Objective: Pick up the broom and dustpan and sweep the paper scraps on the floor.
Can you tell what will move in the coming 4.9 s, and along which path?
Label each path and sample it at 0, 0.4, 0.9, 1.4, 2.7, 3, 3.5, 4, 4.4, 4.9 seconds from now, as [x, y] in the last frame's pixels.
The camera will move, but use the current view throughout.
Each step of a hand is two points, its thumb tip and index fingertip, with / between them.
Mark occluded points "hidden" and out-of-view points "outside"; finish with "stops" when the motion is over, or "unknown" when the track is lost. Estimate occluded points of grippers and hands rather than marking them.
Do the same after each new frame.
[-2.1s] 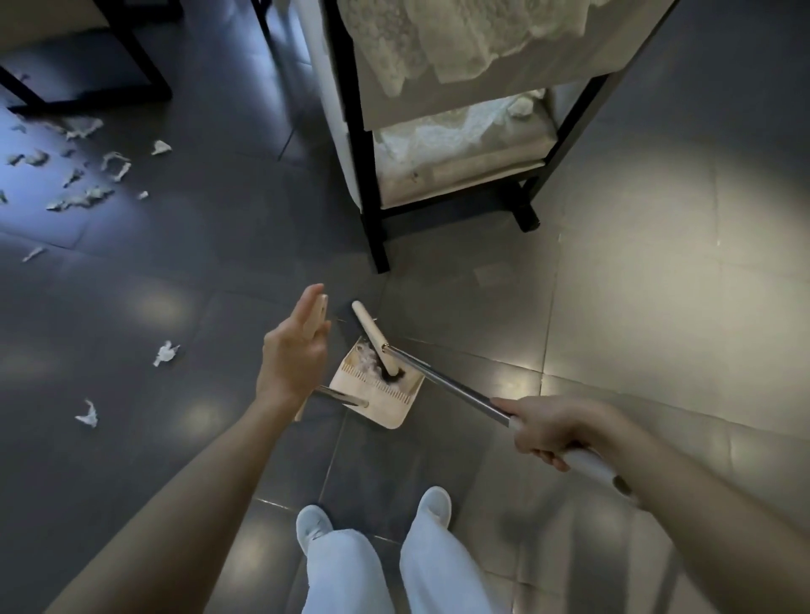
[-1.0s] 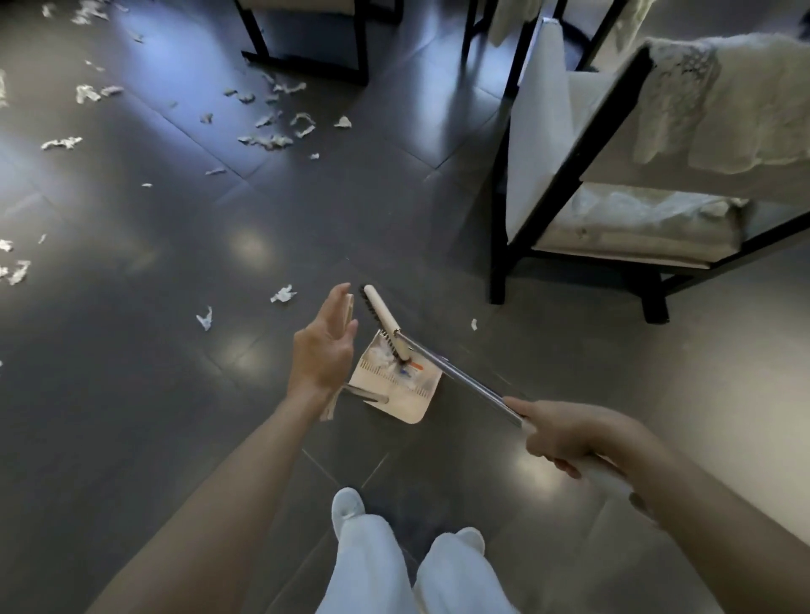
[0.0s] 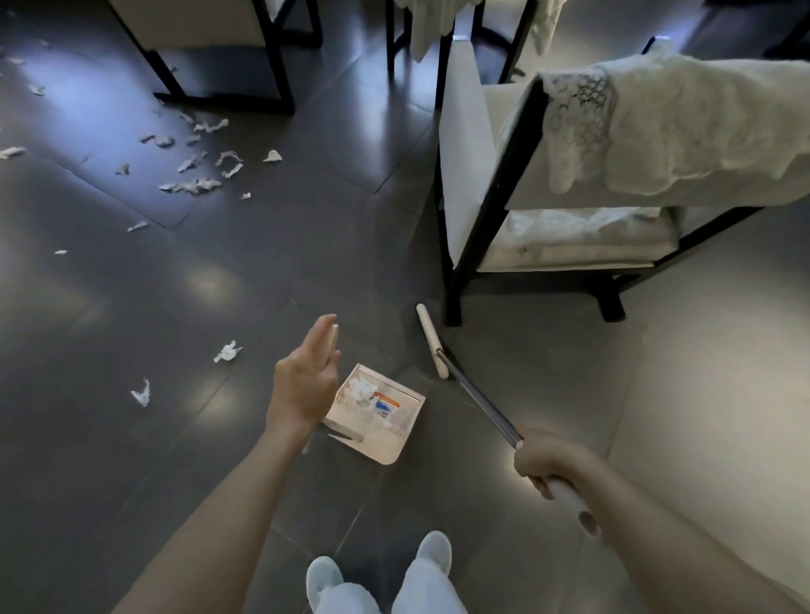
broom with metal pole: [481, 400] [431, 423] [251, 364] [158, 320] [133, 349] [37, 368] outside outside outside [9, 190]
beige long-handled dustpan: [373, 415] [352, 430] [137, 439] [44, 396] outside outside outside outside outside outside
left hand: [335, 353]/[334, 318] [321, 356]/[318, 319] [102, 392]/[78, 355] outside outside outside outside outside outside outside
right hand: [536, 470]/[517, 452] [517, 481]/[480, 438] [318, 407]/[308, 374] [211, 335]/[210, 329] [174, 377]/[179, 348] [88, 387]/[97, 370] outside/[0, 381] outside outside [39, 215]/[55, 211]

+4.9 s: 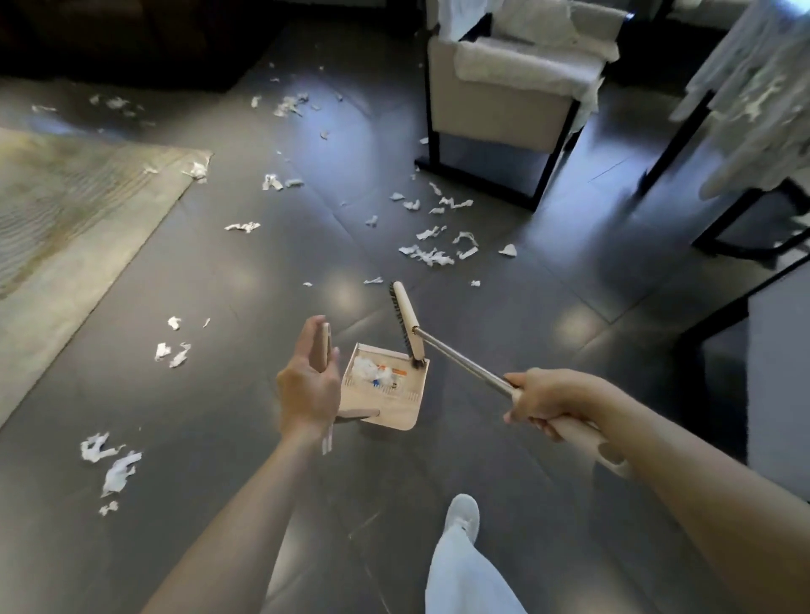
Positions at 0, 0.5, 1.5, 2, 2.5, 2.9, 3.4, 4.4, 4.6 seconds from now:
broom with metal pole: [471, 365] [550, 213] [576, 158] [565, 150] [521, 147] [504, 154] [477, 125] [544, 138] [574, 140]
beige long-handled dustpan: [383, 389] [463, 238] [532, 154] [526, 154] [480, 155] [467, 150] [438, 146] [483, 134] [505, 138]
bunch of white paper scraps: [428, 256] [428, 256] [428, 256] [428, 256] [428, 256] [455, 129] [432, 128] [478, 128] [503, 133]
left hand: [334, 348]/[324, 316] [437, 198]/[433, 175] [503, 131]/[498, 118] [496, 127]/[490, 113] [449, 135]/[443, 122] [441, 122]/[435, 108] [410, 122]/[405, 109] [461, 114]/[460, 97] [482, 122]/[485, 100]
right hand: [508, 414]/[505, 399] [570, 244]/[572, 239] [601, 167]/[594, 170] [610, 154]/[586, 158] [558, 155]/[540, 159] [541, 154]/[524, 165] [516, 132]/[500, 137] [593, 140]/[566, 144] [622, 143]/[596, 147]

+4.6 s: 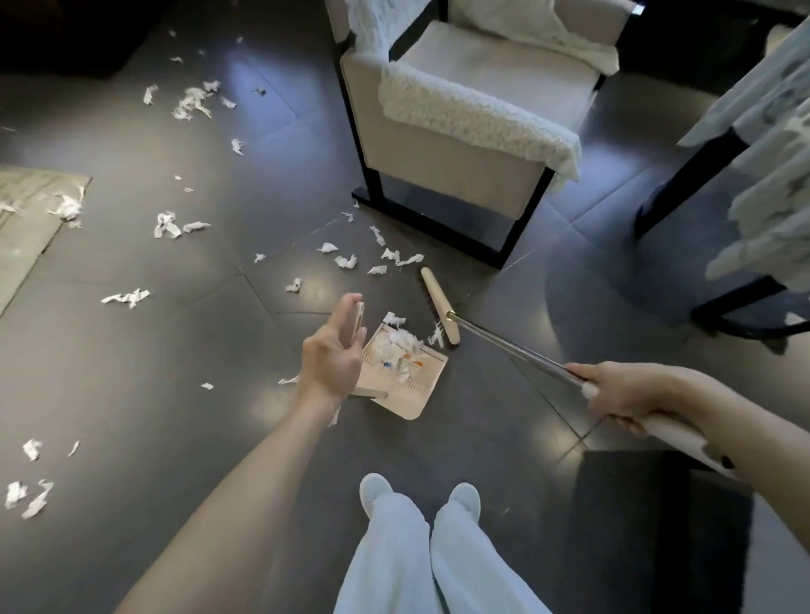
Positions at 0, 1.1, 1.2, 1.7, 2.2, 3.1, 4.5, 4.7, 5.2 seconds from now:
broom with metal pole: [521, 353] [534, 391] [536, 395] [546, 395] [488, 441] outside [483, 518] [492, 440] [492, 403]
beige long-handled dustpan: [399, 373] [438, 390] [430, 393] [405, 400] [417, 423] outside [385, 504] [381, 461] [433, 390]
bunch of white paper scraps: [400, 347] [438, 363] [432, 364] [411, 368] [421, 391] outside [391, 470] [383, 426] [426, 372]
left hand: [362, 331]/[362, 302] [410, 319]/[416, 292] [407, 316]/[413, 291] [401, 333]/[411, 306] [421, 345]/[434, 318] outside [368, 438]/[380, 410] [360, 388]/[367, 366] [389, 327]/[389, 304]
right hand: [598, 407]/[558, 366] [605, 461]/[563, 406] [599, 472]/[567, 415] [575, 463]/[565, 434] [520, 524]/[510, 464] outside outside/[522, 554] [516, 523]/[527, 471] [545, 454]/[523, 410]

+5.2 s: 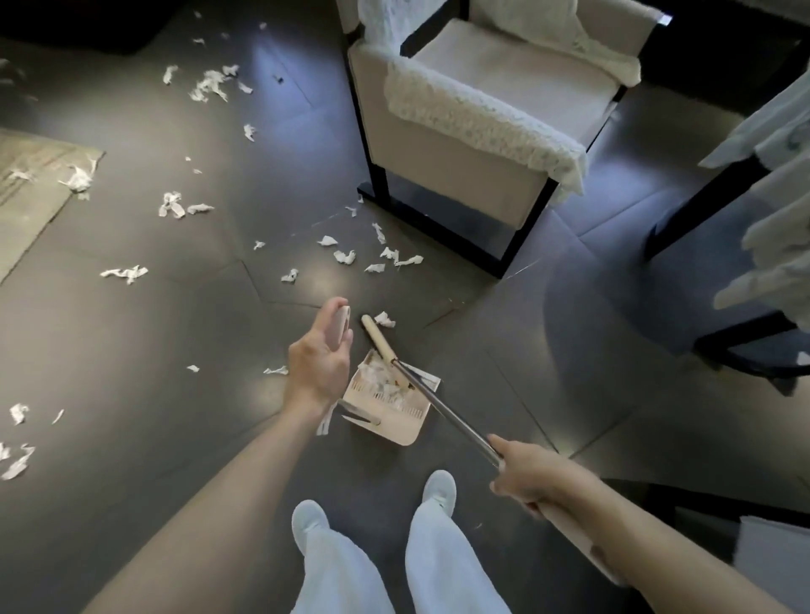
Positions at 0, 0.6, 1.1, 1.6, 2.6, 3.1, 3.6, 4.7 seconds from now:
broom with metal pole: [453, 419] [424, 299] [402, 298] [417, 195] [416, 156] [411, 164] [398, 169] [351, 137]
beige long-handled dustpan: [386, 401] [352, 330] [322, 285] [333, 222] [333, 173] [333, 168] [332, 171] [275, 163]
bunch of white paper scraps: [383, 381] [340, 307] [332, 255] [326, 209] [325, 156] [328, 152] [323, 153] [266, 151]
left hand: [348, 331]/[349, 306] [307, 274]/[303, 252] [296, 228]/[296, 203] [299, 161]/[298, 143] [297, 137]/[293, 115] [304, 117]/[304, 100] [295, 128]/[293, 110] [242, 134]/[235, 109]
right hand: [500, 480]/[486, 430] [463, 339]/[453, 307] [445, 337]/[434, 305] [450, 222]/[443, 201] [463, 180]/[449, 161] [449, 188]/[433, 172] [434, 189]/[423, 172] [377, 155]/[375, 141]

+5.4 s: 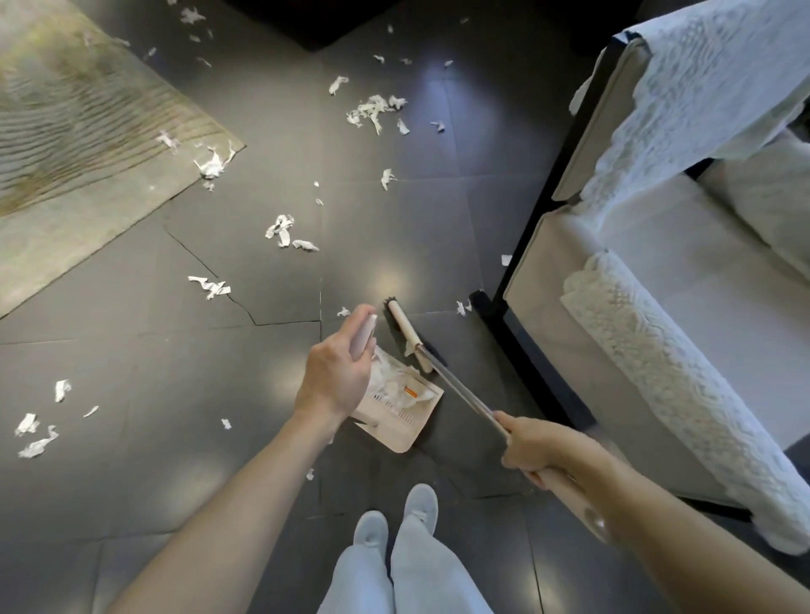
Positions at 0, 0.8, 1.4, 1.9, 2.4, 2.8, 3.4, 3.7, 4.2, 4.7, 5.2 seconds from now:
broom with metal pole: [468, 398] [407, 429] [306, 446] [361, 162] outside outside outside outside outside outside outside
beige long-handled dustpan: [396, 404] [239, 504] [187, 431] [256, 117] outside outside outside outside outside outside outside
bunch of white paper scraps: [390, 381] [237, 475] [177, 406] [245, 90] outside outside outside outside outside outside outside
left hand: [371, 338]/[376, 312] [214, 430]/[206, 409] [148, 352]/[150, 322] [205, 46]/[192, 4] outside outside outside outside outside outside outside
right hand: [513, 457]/[493, 408] [446, 498]/[433, 438] [333, 524]/[337, 455] [382, 215]/[394, 181] [391, 0]/outside outside outside outside outside outside outside

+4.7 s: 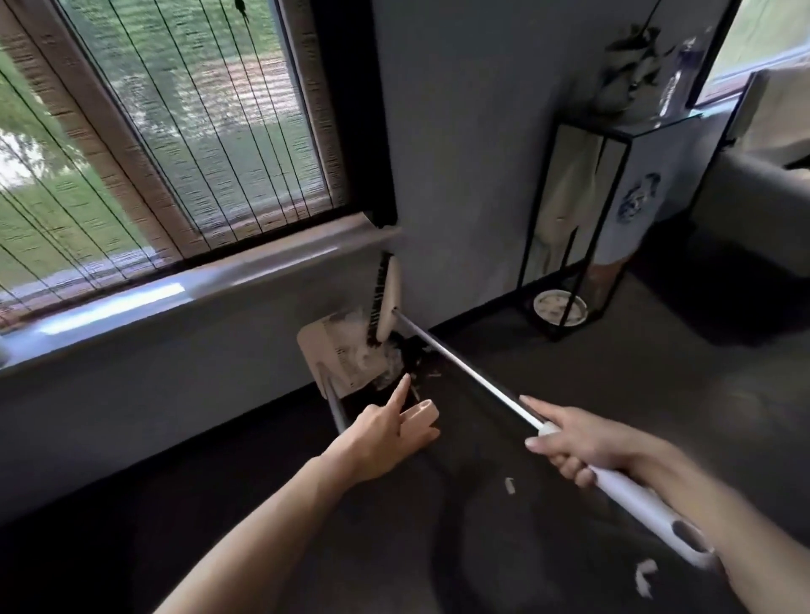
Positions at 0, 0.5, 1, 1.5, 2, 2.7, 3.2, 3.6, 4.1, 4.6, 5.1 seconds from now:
broom with metal pole: [475, 375] [510, 387] [515, 388] [517, 404] [531, 427] [669, 526] [802, 521] [741, 517] [692, 472] [778, 516] [704, 437]
beige long-handled dustpan: [342, 356] [370, 353] [356, 325] [375, 330] [367, 336] [548, 483] [653, 466] [661, 423] [647, 374] [733, 372] [728, 352]
bunch of white paper scraps: [358, 347] [394, 366] [387, 357] [382, 364] [382, 364] [382, 364] [382, 364] [382, 364] hidden hidden hidden
left hand: [435, 429]/[408, 368] [456, 467]/[435, 434] [432, 464]/[403, 440] [428, 501]/[428, 447] [410, 388]/[402, 322] [547, 435]/[532, 393] [649, 397]/[626, 373] [666, 344]/[659, 333] [668, 331]/[672, 332] [773, 334]/[779, 338] [800, 326]/[803, 332]
right hand: [528, 445]/[519, 394] [556, 461]/[550, 409] [559, 463]/[556, 415] [555, 474]/[555, 428] [569, 498]/[570, 451] outside/[710, 573] outside [781, 598]/[772, 556] [708, 540]/[704, 512] [756, 538]/[761, 538] [682, 458]/[698, 465]

